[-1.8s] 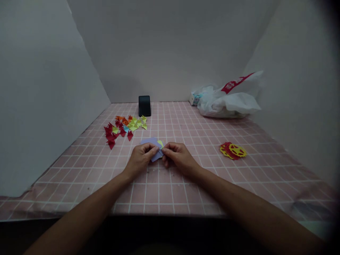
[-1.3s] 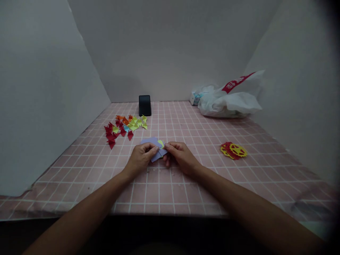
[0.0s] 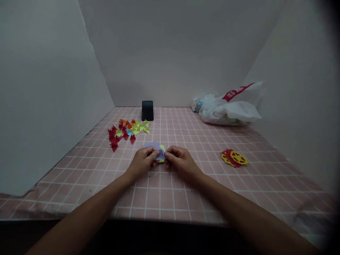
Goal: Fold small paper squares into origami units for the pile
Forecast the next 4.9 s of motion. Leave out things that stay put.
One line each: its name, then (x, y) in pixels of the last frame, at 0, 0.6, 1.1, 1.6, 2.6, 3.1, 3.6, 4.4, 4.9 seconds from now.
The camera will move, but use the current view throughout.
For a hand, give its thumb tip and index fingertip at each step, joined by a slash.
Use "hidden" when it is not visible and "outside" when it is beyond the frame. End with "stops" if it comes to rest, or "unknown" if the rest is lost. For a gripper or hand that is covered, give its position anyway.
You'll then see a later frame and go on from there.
left hand: (161, 152)/(158, 160) (163, 155)/(158, 158) (161, 151)/(158, 158) (160, 149)/(159, 155) (162, 153)/(160, 153) (161, 154)/(160, 153) (161, 155)/(158, 154) (162, 152)/(162, 157) (160, 151)/(157, 156)
right hand: (164, 153)/(167, 158) (168, 152)/(169, 157) (164, 161)/(165, 165) (163, 154)/(168, 158) (166, 151)/(169, 150) (166, 153)/(168, 157) (165, 156)/(164, 153) (169, 155)/(164, 158) (167, 153)/(165, 151)

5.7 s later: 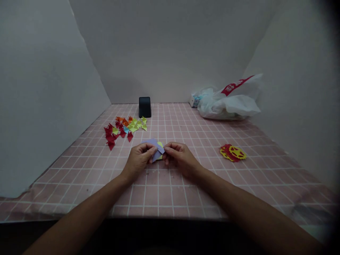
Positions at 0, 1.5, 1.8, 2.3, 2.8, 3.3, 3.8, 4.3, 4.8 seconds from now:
left hand: (158, 148)/(156, 153) (159, 150)/(159, 153) (159, 150)/(158, 154) (159, 149)/(158, 153) (158, 148)/(156, 154) (157, 148)/(155, 151) (161, 151)/(160, 149) (161, 154)/(162, 147) (158, 153)/(161, 150)

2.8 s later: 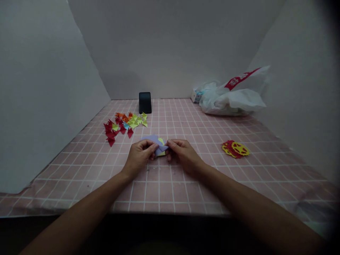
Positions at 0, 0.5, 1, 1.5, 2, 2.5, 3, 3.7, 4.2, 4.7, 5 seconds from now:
left hand: (159, 144)/(157, 150) (158, 144)/(156, 147) (162, 147)/(161, 145) (162, 150)/(163, 143) (159, 149)/(162, 146) (158, 149)/(161, 148) (159, 150)/(162, 149) (162, 147)/(159, 143) (159, 145)/(158, 144) (159, 146)/(157, 150) (161, 148)/(159, 152)
right hand: (166, 141)/(166, 151) (165, 146)/(167, 150) (165, 147)/(169, 151) (166, 146)/(169, 150) (165, 147)/(169, 151) (167, 142)/(167, 150) (164, 145)/(168, 152) (163, 146)/(166, 151) stops

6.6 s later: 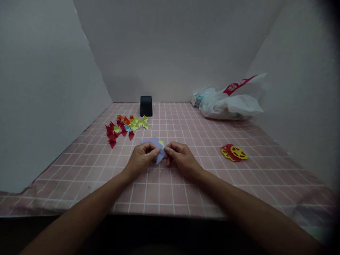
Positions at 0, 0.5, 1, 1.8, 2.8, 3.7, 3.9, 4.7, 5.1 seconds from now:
folded lavender paper piece: (161, 155) (161, 152) (162, 151) (160, 152) (160, 151) (160, 151) (161, 152) (166, 150) (164, 151)
left hand: (161, 149)/(157, 154) (160, 147)/(157, 153) (161, 149)/(157, 156) (161, 146)/(155, 155) (161, 148)/(158, 155) (162, 148)/(159, 155) (161, 146)/(156, 155) (165, 152)/(161, 150) (163, 156)/(161, 151)
right hand: (164, 148)/(166, 155) (161, 149)/(162, 155) (162, 151)/(164, 157) (160, 150)/(163, 154) (160, 153)/(164, 156) (160, 153)/(164, 156) (161, 154)/(163, 157) (166, 153)/(168, 156) (166, 154)/(166, 155)

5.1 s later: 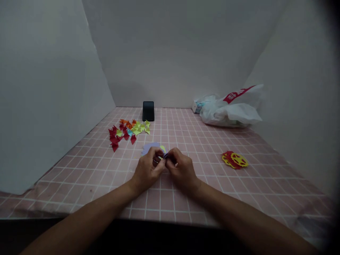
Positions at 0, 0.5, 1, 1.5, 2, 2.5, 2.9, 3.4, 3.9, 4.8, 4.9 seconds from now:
folded lavender paper piece: (166, 156) (167, 160) (167, 158) (164, 163) (165, 164) (164, 164) (164, 163) (166, 159) (167, 157) (164, 150) (164, 150)
left hand: (165, 161)/(163, 156) (162, 165)/(162, 166) (164, 159)/(165, 155) (163, 155)/(165, 159) (165, 157)/(163, 162) (164, 156)/(161, 161) (164, 156)/(160, 161) (163, 155)/(160, 159) (163, 156)/(160, 160) (163, 153)/(159, 154) (163, 154)/(158, 149)
right hand: (168, 159)/(168, 160) (169, 161)/(168, 160) (174, 158)/(169, 160) (166, 161)/(162, 164) (167, 161)/(163, 164) (167, 162)/(160, 160) (167, 162)/(159, 161) (171, 157)/(167, 158) stops

